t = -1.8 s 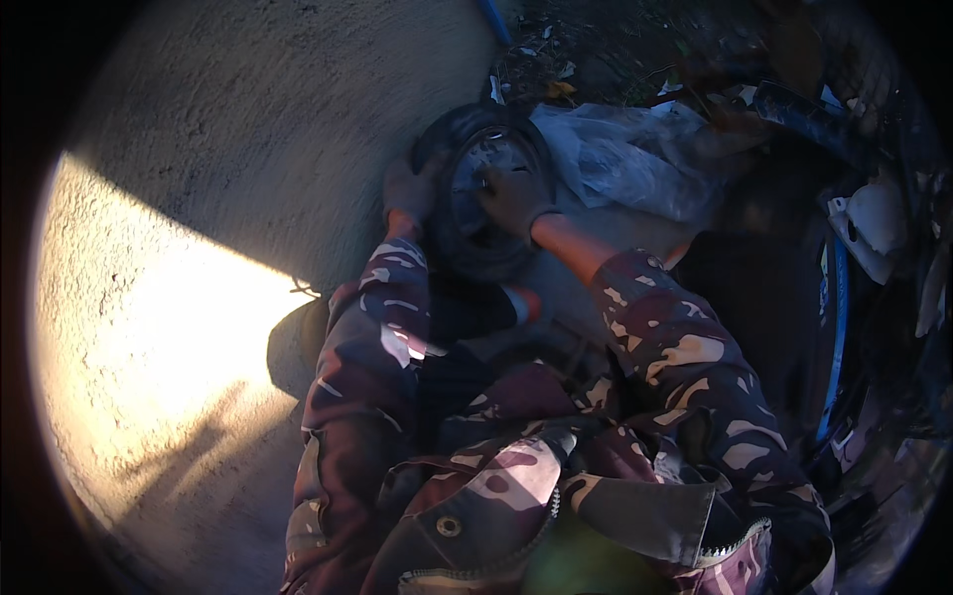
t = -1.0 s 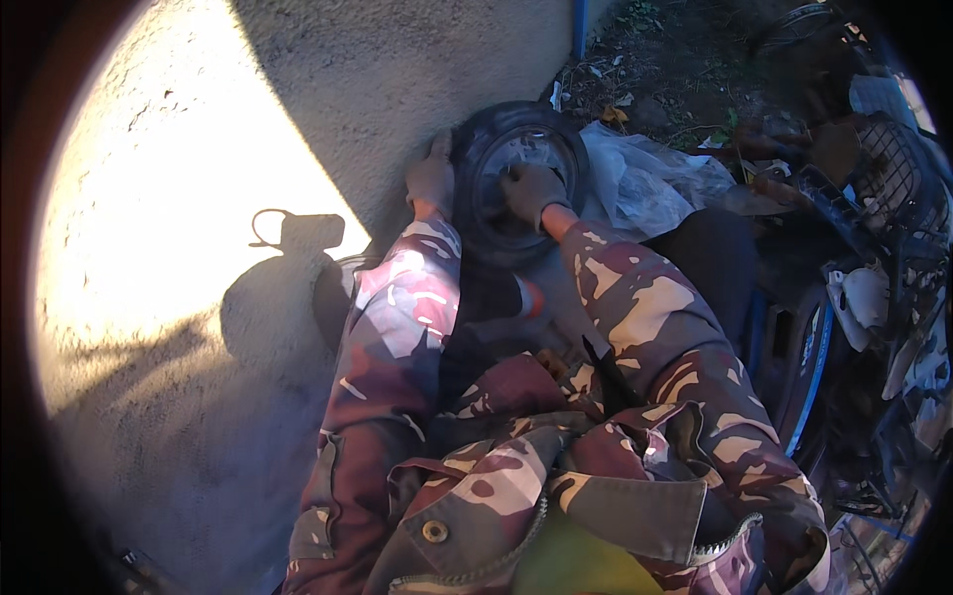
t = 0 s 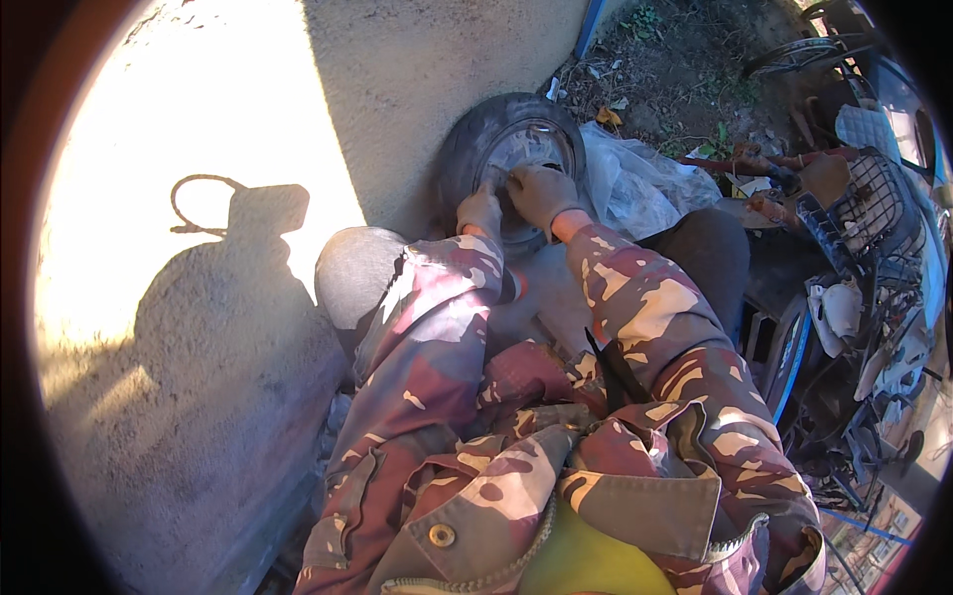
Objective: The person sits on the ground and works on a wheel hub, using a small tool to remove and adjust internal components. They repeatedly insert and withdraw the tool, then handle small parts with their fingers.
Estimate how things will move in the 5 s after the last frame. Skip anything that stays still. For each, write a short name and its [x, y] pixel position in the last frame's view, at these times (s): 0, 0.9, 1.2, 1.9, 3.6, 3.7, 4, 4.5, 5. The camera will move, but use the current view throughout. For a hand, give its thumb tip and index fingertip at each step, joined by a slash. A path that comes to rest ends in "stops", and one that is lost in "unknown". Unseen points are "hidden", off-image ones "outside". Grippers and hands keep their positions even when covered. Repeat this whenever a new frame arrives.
small metal hex key: [502, 173] [551, 158] [537, 159] [548, 150] [614, 129] [612, 126] [594, 106] [593, 102] [582, 104]
left hand: [494, 190]/[487, 199] [541, 168]/[540, 178] [526, 177]/[525, 176] [525, 171]/[530, 171] [570, 144]/[582, 150] [570, 142]/[582, 148] [563, 130]/[573, 135] [560, 132]/[563, 135] [560, 128]/[559, 132]
right hand: [507, 183]/[516, 179] [560, 178]/[551, 163] [552, 168]/[548, 173] [558, 155]/[554, 146] [614, 132]/[606, 131] [613, 128]/[604, 126] [597, 108]/[588, 108] [593, 104]/[591, 106] [582, 101]/[575, 106]

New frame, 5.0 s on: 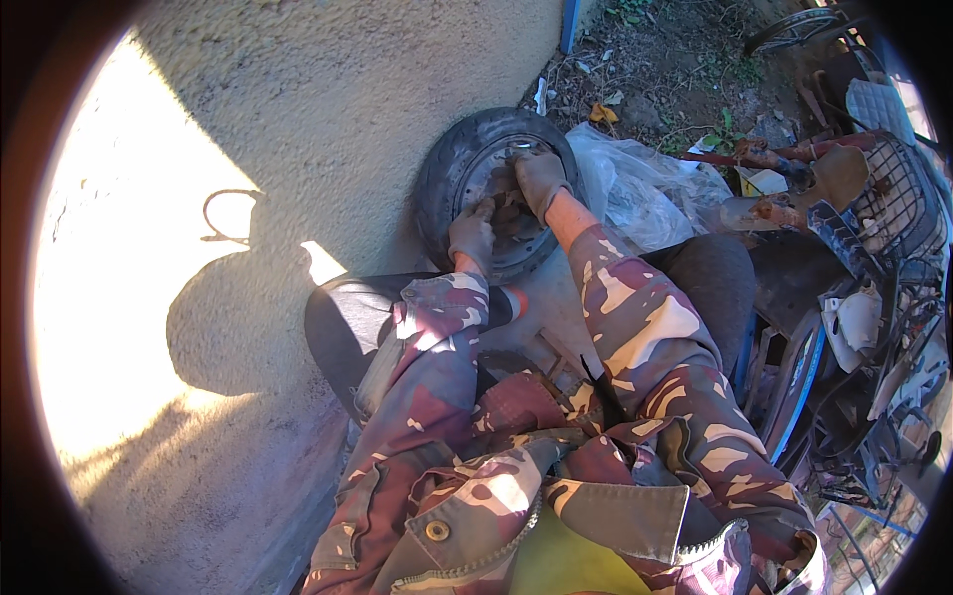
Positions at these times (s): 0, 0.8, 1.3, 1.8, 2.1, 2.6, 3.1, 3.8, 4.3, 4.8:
small metal hex key: [515, 158] [508, 171] [513, 161] [512, 158] [514, 171] [524, 159] [521, 160] [539, 181] [540, 325] [501, 377]
left hand: [488, 197]/[491, 198] [481, 203]/[488, 203] [489, 201]/[494, 202] [487, 201]/[492, 201] [490, 202]/[495, 201] [496, 200]/[501, 200] [495, 199]/[499, 200] [492, 212]/[509, 211] [508, 318]/[519, 317] [453, 403]/[475, 404]
right hand: [513, 156]/[508, 160] [502, 172]/[515, 176] [519, 165]/[520, 156] [506, 167]/[510, 166] [512, 178]/[521, 170] [531, 160]/[535, 148] [525, 171]/[516, 159] [546, 187]/[537, 180] [564, 335]/[560, 318] [515, 390]/[525, 381]

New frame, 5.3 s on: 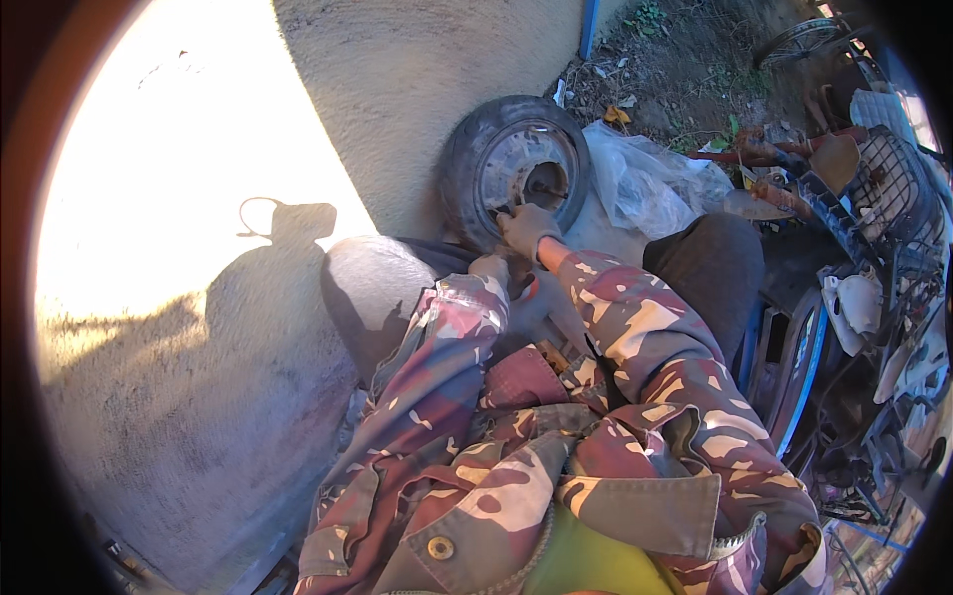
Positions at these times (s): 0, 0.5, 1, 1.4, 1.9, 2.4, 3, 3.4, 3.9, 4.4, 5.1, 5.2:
small metal hex key: [499, 210] [512, 195] [514, 187] [510, 187] [510, 183] [502, 186] [501, 184] [508, 189] [512, 186] [496, 199] [485, 199] [484, 200]
left hand: [496, 244]/[506, 253] [512, 231]/[513, 242] [512, 224]/[508, 236] [459, 149]/[471, 160] [467, 125]/[476, 137] [458, 125]/[468, 139] [456, 130]/[467, 143] [459, 124]/[469, 137] [468, 130]/[478, 142] [448, 139]/[458, 150] [437, 143]/[448, 154] [436, 143]/[447, 154]
right hand: [500, 218]/[512, 224] [511, 201]/[521, 207] [515, 193]/[525, 196] [508, 191]/[514, 197] [509, 201]/[520, 197] [506, 181]/[506, 205] [499, 191]/[499, 210] [506, 196]/[519, 196] [509, 187]/[521, 188] [490, 204]/[502, 212] [481, 199]/[492, 213] [482, 195]/[480, 219]

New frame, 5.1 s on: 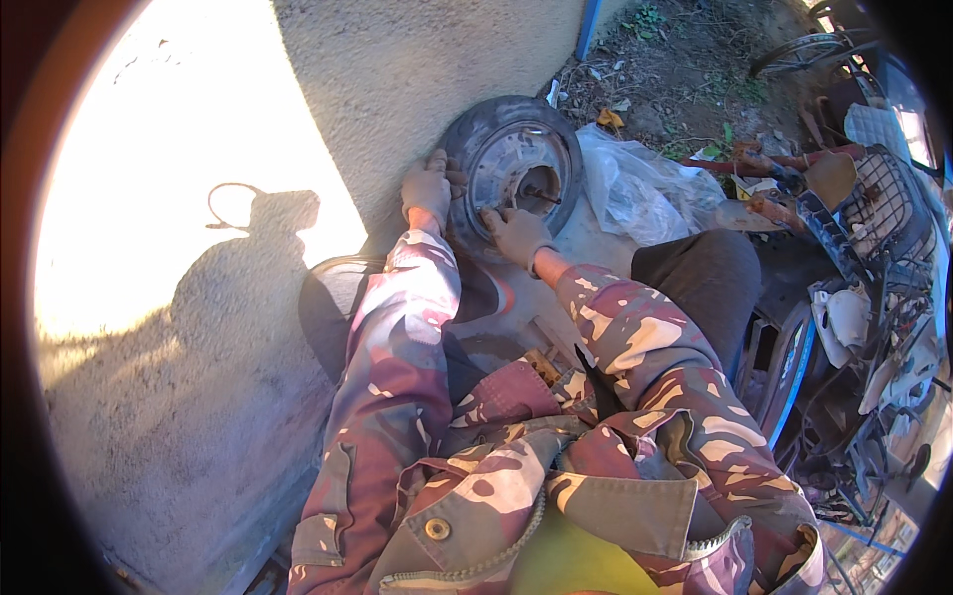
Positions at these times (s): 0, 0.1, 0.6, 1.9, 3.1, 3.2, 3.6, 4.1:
right hand: [486, 214]/[496, 228] [487, 209]/[482, 234] [488, 213]/[487, 239] [491, 203]/[500, 215] [491, 203]/[508, 206] [495, 198]/[504, 211] [492, 212]/[497, 219] [501, 207]/[498, 218]

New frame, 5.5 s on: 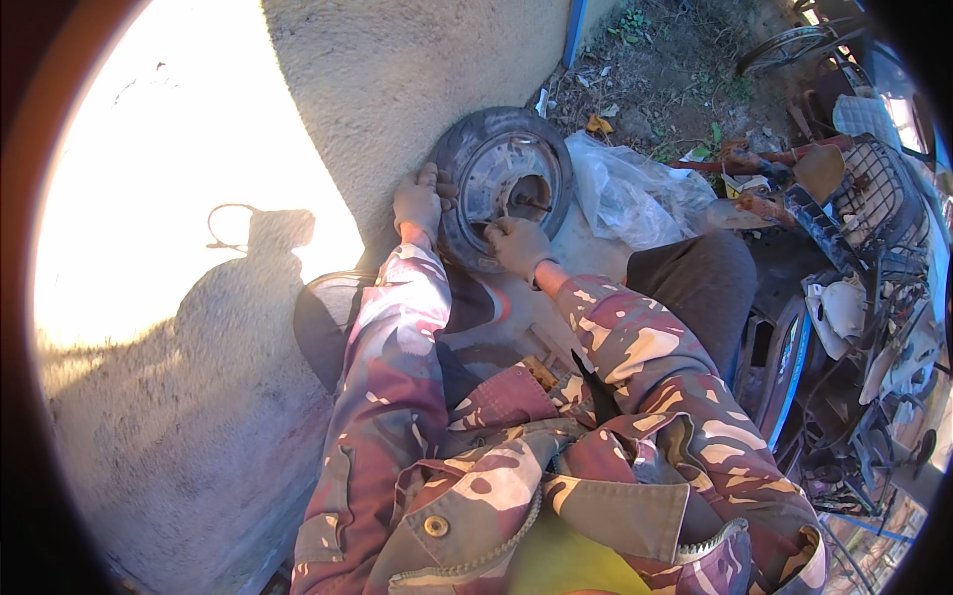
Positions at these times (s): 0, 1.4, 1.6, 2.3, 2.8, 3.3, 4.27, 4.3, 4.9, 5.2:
small metal hex key: [481, 223] [497, 262] [487, 258] [467, 240] [470, 235] [468, 234] [465, 236] stops
left hand: [429, 165]/[442, 177] [487, 267]/[501, 264] [484, 265]/[498, 258] [470, 249]/[480, 243] [473, 248]/[483, 239] [474, 247]/[483, 238] [485, 260]/[489, 246] [485, 260]/[489, 246] [468, 250]/[478, 244] [466, 249]/[477, 244]
right hand: [490, 228]/[490, 233] [515, 264]/[505, 275] [500, 262]/[493, 275] [476, 241]/[477, 248] [480, 236]/[480, 244] [478, 234]/[482, 242] [471, 234]/[478, 241] [471, 234]/[479, 241] [471, 232]/[474, 223] [465, 244]/[465, 237]

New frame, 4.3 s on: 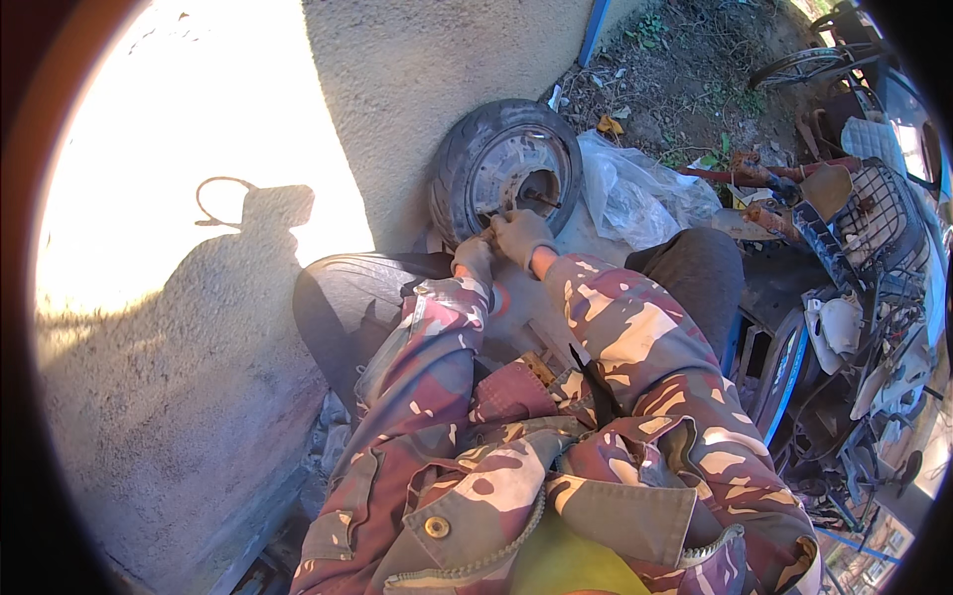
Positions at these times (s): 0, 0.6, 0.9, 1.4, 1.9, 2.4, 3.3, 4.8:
small metal hex key: [488, 219] [489, 216] [482, 219] [484, 220] [485, 219] [482, 216] [548, 240] hidden
left hand: [500, 246]/[505, 233] [484, 235]/[495, 230] [484, 234]/[495, 229] [493, 247]/[497, 242] [484, 234]/[495, 231] [481, 231]/[493, 228] [530, 232]/[547, 233] [486, 165]/[497, 168]
right hand: [496, 217]/[502, 225] [496, 215]/[499, 206] [490, 227]/[489, 220] [488, 228]/[490, 222] [492, 216]/[496, 213] [492, 224]/[487, 219] [563, 238]/[556, 235] [549, 217]/[546, 226]

